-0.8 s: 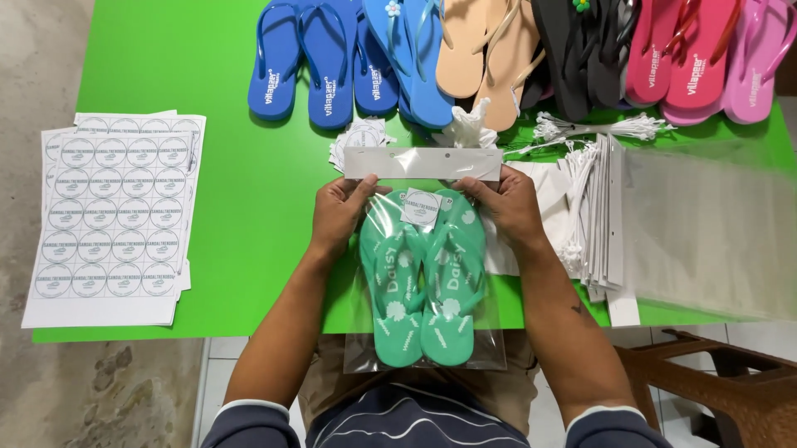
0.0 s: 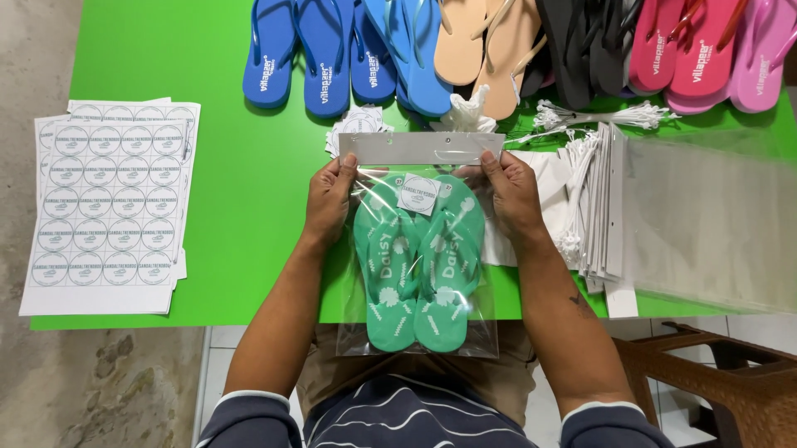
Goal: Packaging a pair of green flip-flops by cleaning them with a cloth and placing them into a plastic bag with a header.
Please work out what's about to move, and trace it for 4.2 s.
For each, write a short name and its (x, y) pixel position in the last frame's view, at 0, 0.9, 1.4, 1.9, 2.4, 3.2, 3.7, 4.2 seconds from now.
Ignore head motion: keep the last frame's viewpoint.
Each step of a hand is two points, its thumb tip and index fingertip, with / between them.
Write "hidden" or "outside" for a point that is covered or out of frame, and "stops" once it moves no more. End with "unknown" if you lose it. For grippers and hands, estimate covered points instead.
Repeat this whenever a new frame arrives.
green flip-flops in clear plastic bag with header: (418, 250) (414, 251) (428, 235) (454, 199) (425, 195) (131, 24) stops
left hand: (356, 156)/(367, 162) (350, 157)/(367, 155) (359, 171)/(379, 173) (408, 269)/(399, 260) (387, 278)/(382, 260) (123, 62)/(109, 75) (92, 77)/(62, 63) (130, 71)/(90, 62)
right hand: (483, 150)/(473, 162) (468, 159)/(461, 162) (494, 148)/(477, 166) (556, 136)/(529, 153) (571, 147)/(547, 146) (452, 191)/(451, 176) (440, 196)/(441, 182) (437, 200)/(440, 187)

